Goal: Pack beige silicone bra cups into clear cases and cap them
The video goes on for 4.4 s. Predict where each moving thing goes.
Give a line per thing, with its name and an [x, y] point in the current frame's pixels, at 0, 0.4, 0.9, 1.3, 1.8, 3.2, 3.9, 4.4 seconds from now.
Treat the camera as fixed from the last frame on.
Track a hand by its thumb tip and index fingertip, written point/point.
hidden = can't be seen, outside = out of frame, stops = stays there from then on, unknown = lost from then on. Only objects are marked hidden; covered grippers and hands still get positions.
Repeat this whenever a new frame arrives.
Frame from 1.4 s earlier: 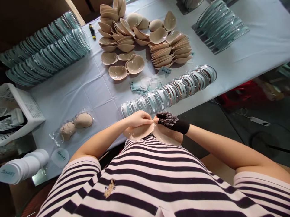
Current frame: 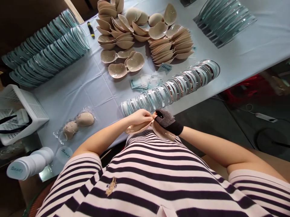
beige silicone bra cup pair: [152, 128] [149, 129] [146, 133] [155, 135] [151, 124] [148, 128] [132, 105] [131, 93]
small clear packet with teal print: hidden hidden hidden hidden hidden hidden [136, 85] [139, 71]
left hand: [153, 119]/[150, 123] [155, 124]/[155, 125] [150, 128]/[150, 124] [151, 130]/[151, 131] [151, 121]/[153, 126] [133, 103]/[140, 105] [132, 99]/[133, 98] [127, 92]/[126, 91]
right hand: [153, 116]/[154, 118] [155, 117]/[154, 119] [154, 126]/[149, 123] [155, 127]/[157, 128] [156, 109]/[156, 111] [138, 120]/[131, 114] [140, 87]/[136, 83] [140, 69]/[140, 71]

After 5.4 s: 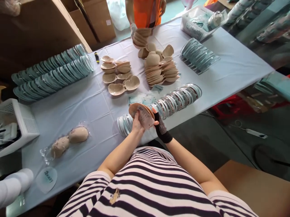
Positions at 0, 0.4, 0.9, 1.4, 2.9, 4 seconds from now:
beige silicone bra cup pair: [142, 113] [145, 112] [146, 115] [169, 119] [157, 114] hidden
small clear packet with teal print: [145, 118] [148, 117] [147, 119] [167, 121] hidden hidden
left hand: [138, 110]/[143, 110] [141, 109]/[141, 108] [145, 111]/[142, 110] [155, 114]/[156, 113] [156, 118]/[157, 104] [157, 119]/[160, 110]
right hand: [153, 118]/[150, 108] [152, 115]/[150, 114] [150, 118]/[149, 114] [173, 123]/[173, 121] [158, 117]/[162, 114] [159, 120]/[158, 119]

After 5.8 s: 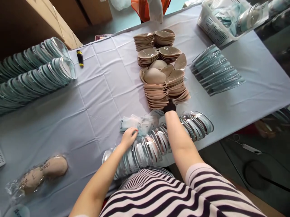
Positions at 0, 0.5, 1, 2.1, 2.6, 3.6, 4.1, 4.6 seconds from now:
beige silicone bra cup pair: hidden [172, 107] [126, 108] [128, 128] [128, 166] outside [114, 210] [110, 205]
small stack of beige bra cups: hidden [172, 111] [126, 111] [123, 109] stops
left hand: [136, 133]/[138, 132] [146, 111]/[146, 110] [112, 114]/[107, 107] [123, 125]/[123, 125] [121, 155]/[122, 159] [133, 209]/[129, 210] [111, 211]/[119, 192] [111, 177]/[114, 185]

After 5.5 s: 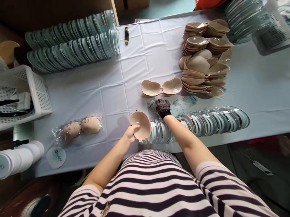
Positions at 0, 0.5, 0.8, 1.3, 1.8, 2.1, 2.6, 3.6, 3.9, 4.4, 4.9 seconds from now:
beige silicone bra cup pair: [140, 125] [145, 130] [149, 145] [166, 139] [197, 146] [173, 142] [173, 148] [171, 133] [173, 134] hidden hidden
small clear packet with teal print: [153, 105] [148, 121] [146, 133] [162, 138] [194, 144] hidden hidden hidden hidden hidden hidden
left hand: [141, 126]/[141, 124] [138, 123]/[141, 120] [149, 137]/[148, 133] [165, 140]/[163, 135] [171, 134]/[173, 133] [168, 133]/[170, 130] [168, 135]/[172, 133] [167, 135]/[178, 124] [168, 136]/[177, 124] [169, 137]/[177, 125] [170, 138]/[177, 126]
right hand: [156, 108]/[155, 102] [153, 121]/[152, 120] [149, 139]/[155, 127] [164, 148]/[166, 137] [196, 153]/[199, 146] [174, 150]/[179, 143] [172, 154]/[178, 148] [173, 137]/[176, 136] [174, 142]/[172, 139] [173, 139]/[170, 136] unknown

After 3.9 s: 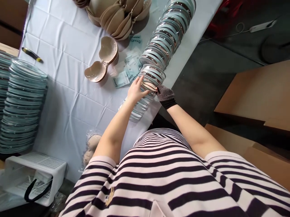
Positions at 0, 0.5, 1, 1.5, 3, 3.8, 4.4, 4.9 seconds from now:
beige silicone bra cup pair: [103, 61] [103, 61] [103, 61] [104, 63] [147, 124] [154, 138] [144, 133] [137, 123]
left hand: [147, 91]/[143, 76] [148, 91]/[144, 76] [150, 91]/[145, 77] [121, 72]/[119, 65] [136, 119]/[137, 122] [150, 136]/[149, 137] [136, 132]/[139, 122] [129, 118]/[135, 115]

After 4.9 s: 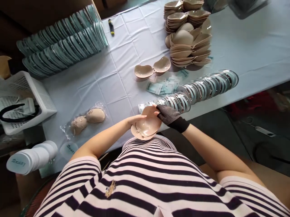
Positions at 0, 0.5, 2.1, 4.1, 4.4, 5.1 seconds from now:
beige silicone bra cup pair: [146, 125] [146, 118] [155, 113] [170, 122] [164, 124] [164, 122]
small clear packet with teal print: [154, 89] [152, 85] [152, 115] hidden hidden hidden
left hand: [148, 116]/[151, 118] [139, 104]/[150, 111] [153, 112]/[151, 109] [160, 115]/[159, 115] [159, 116]/[160, 117] [158, 114]/[158, 114]
right hand: [153, 111]/[150, 103] [156, 89]/[157, 81] unknown

